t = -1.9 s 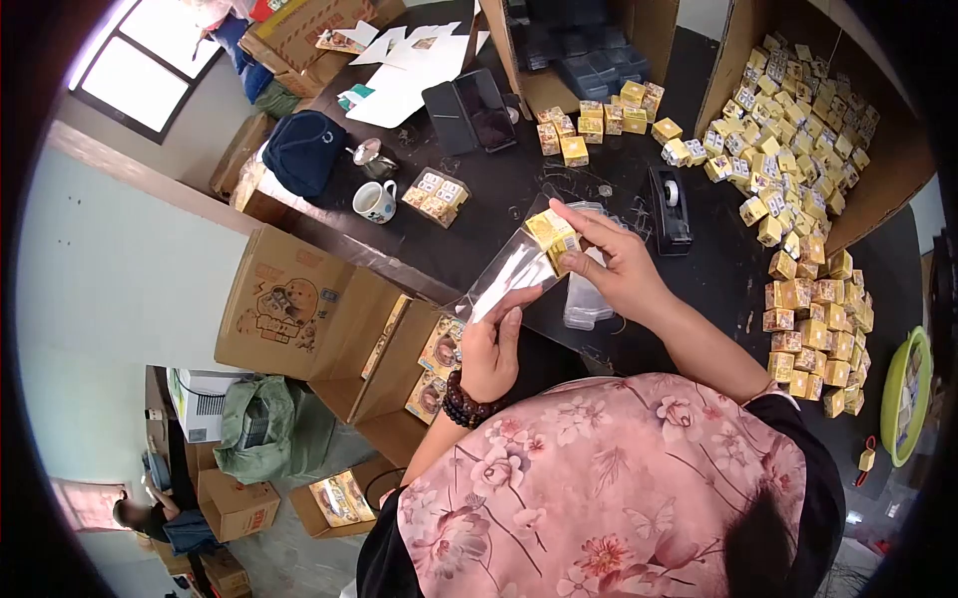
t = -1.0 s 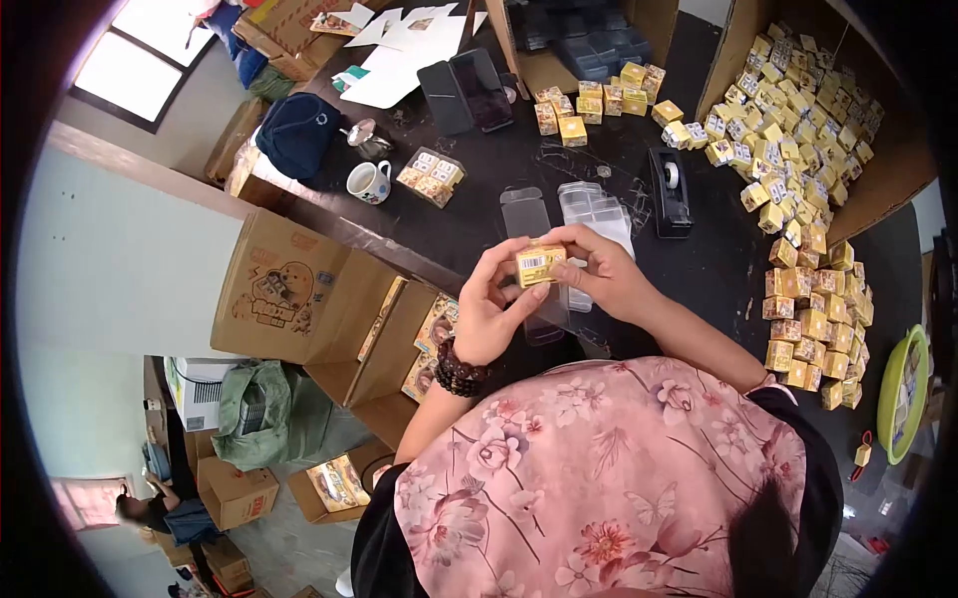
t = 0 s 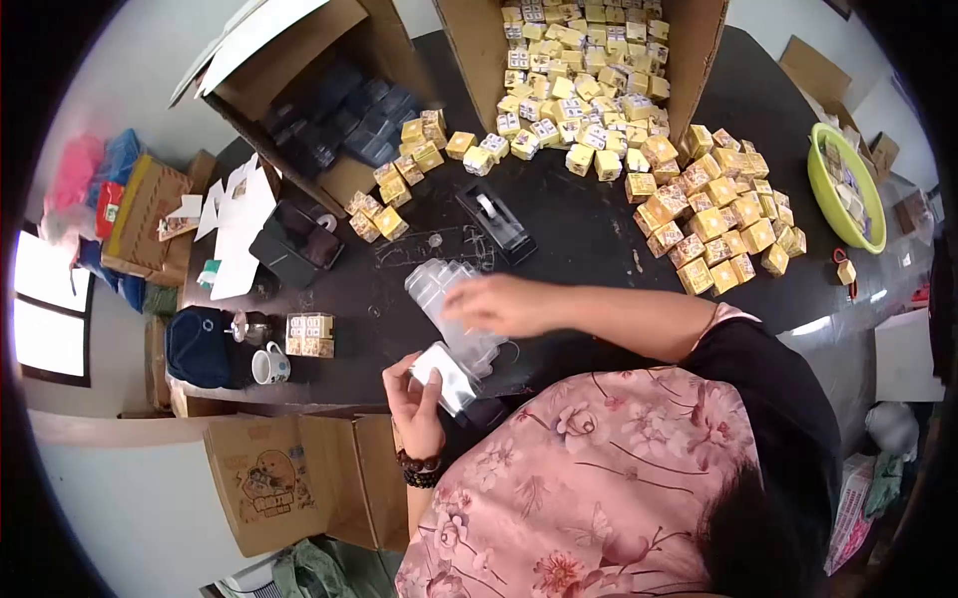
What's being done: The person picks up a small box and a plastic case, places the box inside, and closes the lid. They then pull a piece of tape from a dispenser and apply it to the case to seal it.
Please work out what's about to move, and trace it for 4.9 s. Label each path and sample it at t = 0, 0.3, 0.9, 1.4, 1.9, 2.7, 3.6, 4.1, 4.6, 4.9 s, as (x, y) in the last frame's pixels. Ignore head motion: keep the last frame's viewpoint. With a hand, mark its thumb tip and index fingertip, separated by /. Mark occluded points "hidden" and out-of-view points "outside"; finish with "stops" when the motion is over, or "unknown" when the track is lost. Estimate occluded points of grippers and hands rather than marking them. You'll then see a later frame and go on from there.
clear plastic case: (445, 377) (467, 427) (439, 371) (407, 392) (420, 397) (451, 401) (504, 280) (492, 277) (503, 283) (495, 269)
small yellow box: (430, 369) (451, 427) (436, 382) (411, 407) (424, 411) (460, 418) (510, 300) (497, 295) (510, 300) (502, 284)
small yellow box: (579, 158) (579, 146) (434, 327) (396, 392) (412, 396) (436, 392) (501, 269) (490, 267) (498, 271) (490, 258)
left hand: (433, 376)/(419, 362) (446, 426)/(439, 400) (456, 392)/(426, 356) (422, 405)/(378, 369) (448, 413)/(404, 366) (445, 395)/(434, 361) (480, 247)/(509, 244) (490, 268)/(469, 233) (476, 253)/(503, 245) (466, 241)/(502, 250)
right hand: (468, 318)/(449, 315) (585, 169)/(568, 156) (461, 339)/(427, 305) (425, 370)/(412, 367) (427, 390)/(415, 376) (433, 386)/(425, 377) (514, 228)/(514, 229) (528, 257)/(526, 263) (518, 243)/(530, 249) (526, 249)/(525, 252)

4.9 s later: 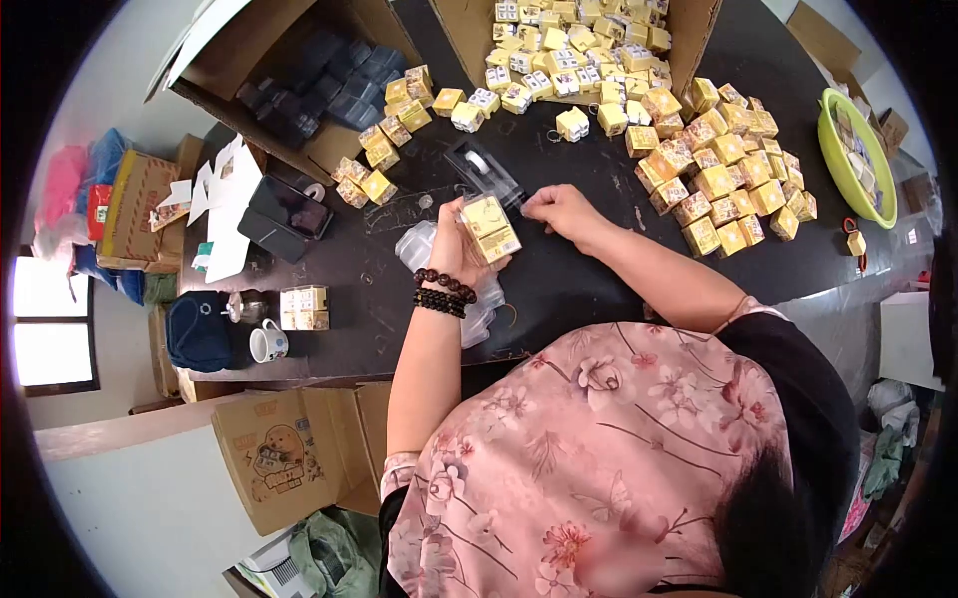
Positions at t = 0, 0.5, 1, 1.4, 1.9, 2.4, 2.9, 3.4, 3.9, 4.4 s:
clear plastic case: (489, 229) (462, 239) (363, 292) (334, 302) stops
small yellow box: (497, 244) (478, 252) (372, 305) (336, 314) stops
small yellow box: (484, 217) (449, 231) (360, 283) (333, 291) stops
clear plastic case: hidden hidden hidden (446, 269) (446, 318) (473, 366) (482, 366) (411, 356) (340, 379) (341, 427)
small yellow box: (379, 187) (379, 187) (379, 187) (379, 187) (379, 187) (379, 187) (379, 187) (379, 186) (364, 324) (399, 363)
stack of flat clear plastic cases: (437, 269) (437, 269) (437, 269) (453, 283) (442, 274) stops
left hand: (458, 200)/(496, 208) (411, 226)/(452, 211) (366, 284)/(335, 278) (422, 271)/(398, 253) (451, 334)/(438, 328) (477, 390)/(481, 379) (462, 396)/(466, 365) (413, 388)/(402, 359) (369, 397)/(339, 378) (377, 425)/(332, 408)
right hand: (522, 206)/(521, 209) (493, 258)/(503, 267) (449, 271)/(456, 238) (455, 241)/(457, 222) (459, 302)/(449, 293) (499, 359)/(472, 340) (564, 128)/(565, 102) (389, 192)/(389, 168) (357, 353)/(318, 326) (382, 435)/(340, 399)

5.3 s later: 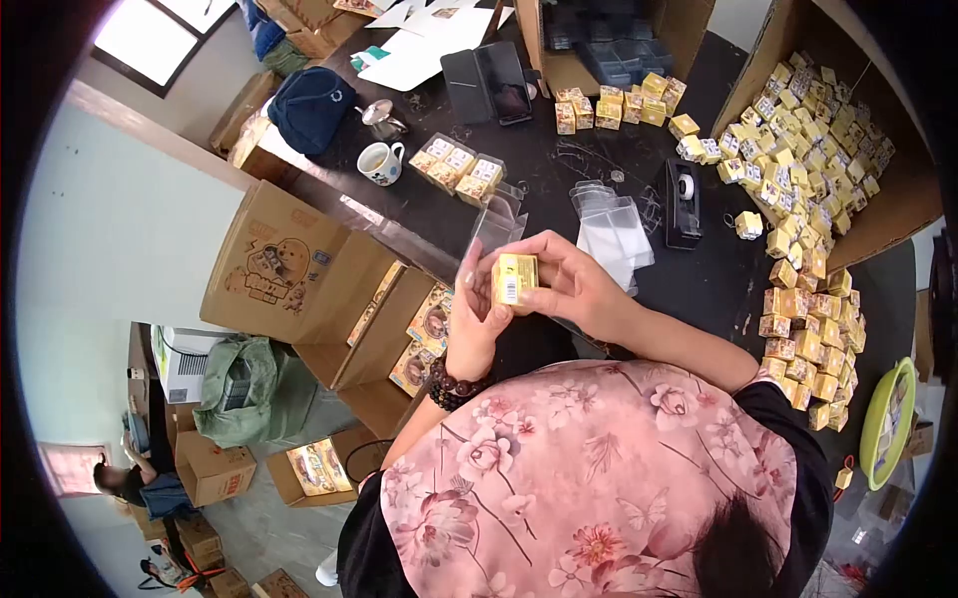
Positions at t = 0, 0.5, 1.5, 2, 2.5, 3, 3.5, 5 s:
clear plastic case: (491, 244) (517, 250) (545, 281) (578, 288) (627, 285) (668, 277) (694, 260) (589, 276)
small yellow box: (515, 280) (551, 198) (550, 275) (570, 287) (617, 275) (661, 272) (671, 261) (551, 275)
small yellow box: (748, 224) (748, 224) (748, 224) (748, 224) (748, 224) (748, 224) (748, 224) (610, 274)
left hand: (505, 305)/(483, 240) (495, 283)/(497, 245) (543, 306)/(531, 255) (567, 300)/(547, 248) (621, 281)/(629, 256) (680, 262)/(680, 252) (683, 276)/(701, 257) (567, 289)/(574, 242)
right hand: (521, 297)/(513, 250) (561, 225)/(555, 178) (558, 282)/(550, 257) (580, 266)/(575, 257) (673, 244)/(667, 239) (689, 247)/(687, 250) (706, 257)/(698, 277) (625, 238)/(620, 249)

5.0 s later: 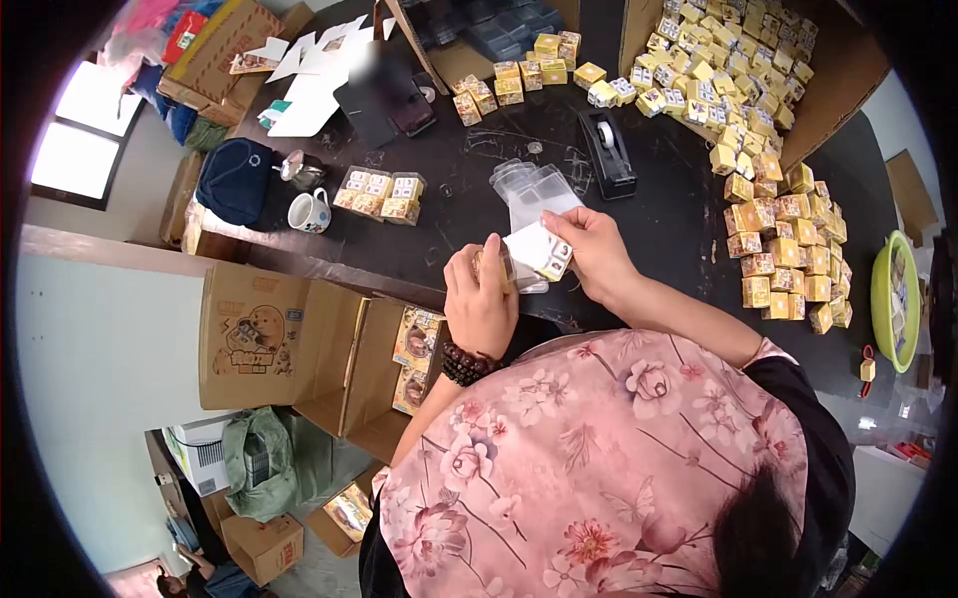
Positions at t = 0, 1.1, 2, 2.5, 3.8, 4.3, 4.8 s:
clear plastic case: (521, 262) (499, 285) (505, 308) (511, 307) (585, 203) (588, 225) (537, 203)
small yellow box: (494, 269) hidden (512, 328) (516, 329) (584, 222) (592, 247) (539, 225)
small yellow box: (545, 251) (491, 285) (493, 299) (503, 297) (588, 191) (587, 208) (536, 188)
left hand: (506, 281)/(492, 234) (515, 320)/(491, 257) (479, 289)/(499, 274) (518, 325)/(509, 273) (597, 185)/(580, 144) (567, 169)/(611, 177) (515, 175)/(527, 163)
right hand: (547, 211)/(546, 223) (487, 285)/(492, 273) (486, 306)/(487, 296) (507, 284)/(497, 286) (641, 191)/(635, 194) (605, 200)/(627, 212) (628, 185)/(634, 179)

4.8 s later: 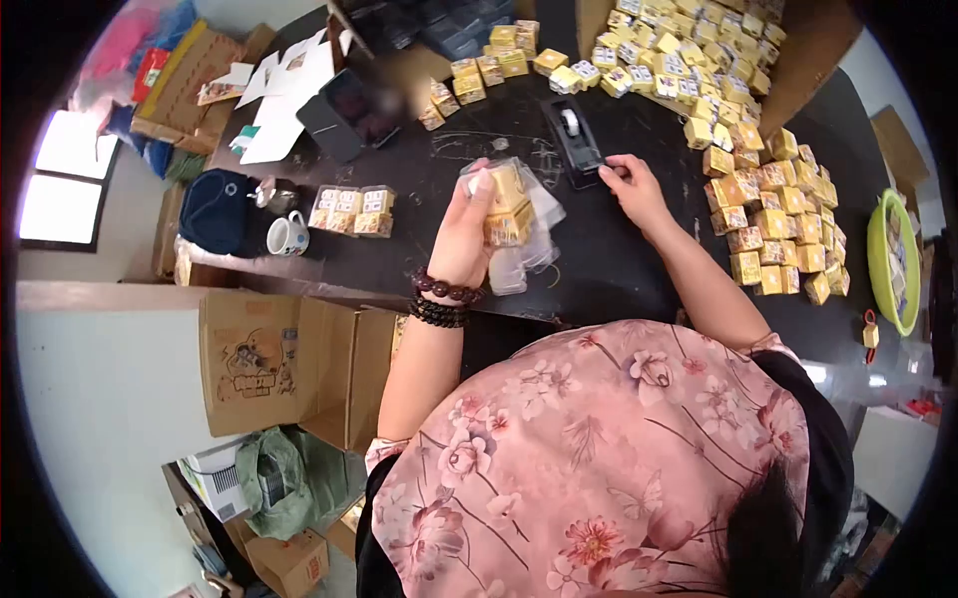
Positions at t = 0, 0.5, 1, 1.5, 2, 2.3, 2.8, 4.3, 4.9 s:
clear plastic case: (504, 203) (389, 206) stops
small yellow box: (507, 226) (388, 217) stops
small yellow box: (501, 188) (390, 195) stops
clear plastic case: hidden hidden (510, 216) (512, 217) (498, 271) (530, 298) (576, 304) (470, 249) (479, 233)
small yellow box: hidden hidden hidden hidden hidden hidden (748, 153) (540, 207) (498, 210)
stack of flat clear plastic cases: (524, 236) (524, 236) (505, 225) (504, 224) (511, 221) stops
left hand: (475, 179)/(488, 164) (401, 202)/(369, 189) (517, 226)/(472, 185) (503, 228)/(489, 222) (497, 291)/(494, 282) (536, 336)/(542, 312) (542, 338)/(560, 322) (486, 267)/(470, 224) (497, 270)/(481, 225)
right hand: (600, 171)/(606, 164) (580, 203)/(585, 184) (526, 205)/(533, 176) (531, 203)/(533, 181) (536, 283)/(513, 261) (559, 326)/(538, 294) (722, 185)/(737, 157) (538, 212)/(526, 182) (523, 218)/(523, 190)

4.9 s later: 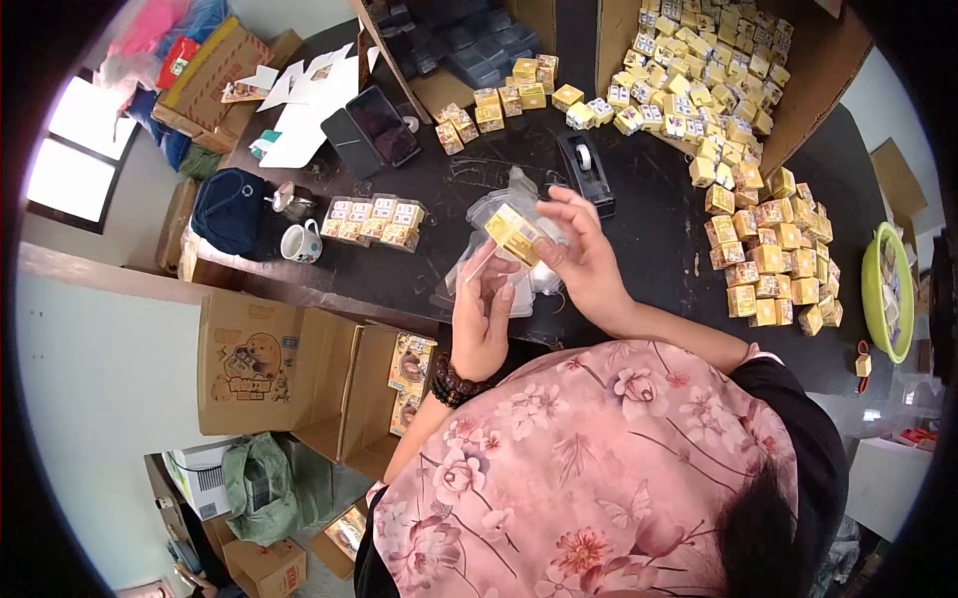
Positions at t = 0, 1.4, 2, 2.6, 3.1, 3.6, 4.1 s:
clear plastic case: (495, 253) (509, 291) (419, 329) (400, 308) (396, 343) (445, 332) (444, 341)
small yellow box: (515, 233) (505, 281) (397, 324) (397, 324) (411, 367) (428, 364) (445, 361)
small yellow box: (579, 117) (579, 117) (579, 117) (592, 127) (623, 108) (470, 276) (457, 309)
small yellow box: (567, 97) (567, 97) (567, 97) (565, 118) hidden hidden hidden
left hand: (509, 289)/(498, 246) (499, 295)/(491, 267) (390, 326)/(392, 302) (374, 320)/(394, 300) (398, 361)/(401, 323) (459, 358)/(419, 317) (462, 360)/(417, 320)
right hand: (538, 242)/(539, 216) (542, 240)/(525, 234) (514, 68)/(532, 49) (592, 126)/(578, 107) (618, 108)/(612, 92) (466, 301)/(459, 266) (463, 321)/(442, 299)

